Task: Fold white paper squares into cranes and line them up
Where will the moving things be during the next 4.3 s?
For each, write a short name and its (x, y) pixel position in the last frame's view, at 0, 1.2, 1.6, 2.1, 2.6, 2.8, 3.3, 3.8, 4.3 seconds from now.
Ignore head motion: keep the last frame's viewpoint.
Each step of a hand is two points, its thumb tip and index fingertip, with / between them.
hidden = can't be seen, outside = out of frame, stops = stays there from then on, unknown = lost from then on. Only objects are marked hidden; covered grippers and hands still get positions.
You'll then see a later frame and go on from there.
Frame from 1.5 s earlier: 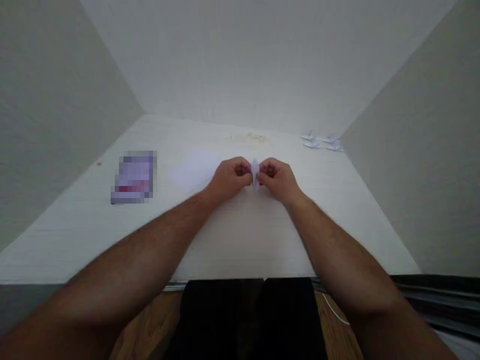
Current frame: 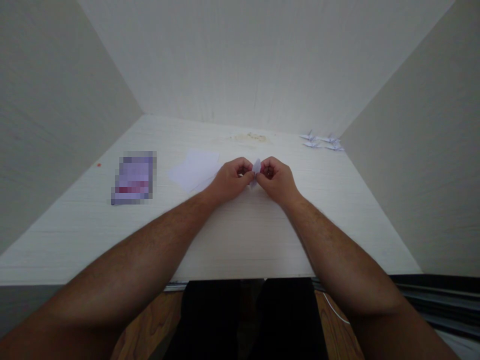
left hand: (253, 176)/(252, 174) (255, 172)/(250, 172) (254, 170)/(250, 171) (255, 171)/(247, 164) (256, 171)/(251, 167) (255, 170)/(252, 172) (259, 170)/(254, 176) (259, 172)/(254, 178) (262, 169)/(255, 176)

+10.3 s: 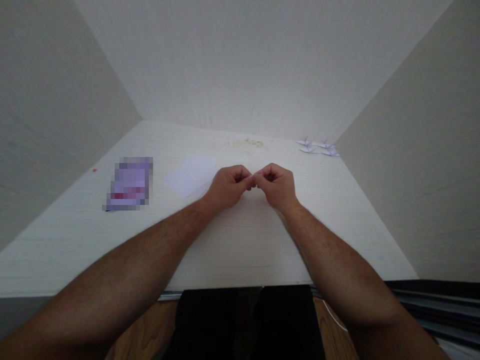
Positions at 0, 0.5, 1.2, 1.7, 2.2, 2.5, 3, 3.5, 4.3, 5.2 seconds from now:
left hand: (258, 179)/(251, 185) (255, 175)/(252, 177) (249, 178)/(248, 172) (249, 180)/(253, 172) (250, 180)/(248, 172) (252, 183)/(250, 174) (256, 180)/(250, 176) (256, 178)/(250, 178) stops

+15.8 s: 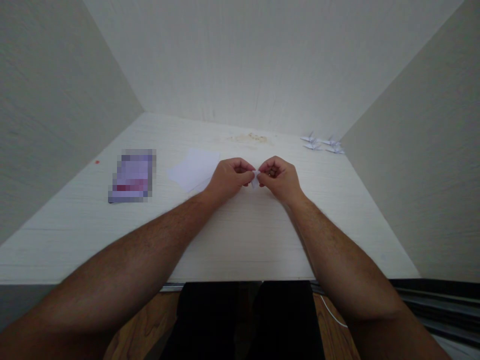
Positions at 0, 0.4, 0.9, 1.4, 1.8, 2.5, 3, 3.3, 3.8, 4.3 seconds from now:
partly folded white paper crane: (256, 178) (256, 173) (255, 174) (255, 175) (255, 174) (252, 170) (254, 169) stops
left hand: (256, 176)/(254, 174) (261, 177)/(253, 176) (260, 176)/(252, 177) (259, 180)/(252, 179) (257, 180)/(252, 180) (254, 169)/(250, 169) (256, 168)/(249, 171) (257, 168)/(251, 169) (252, 163)/(248, 170) (256, 166)/(251, 168)

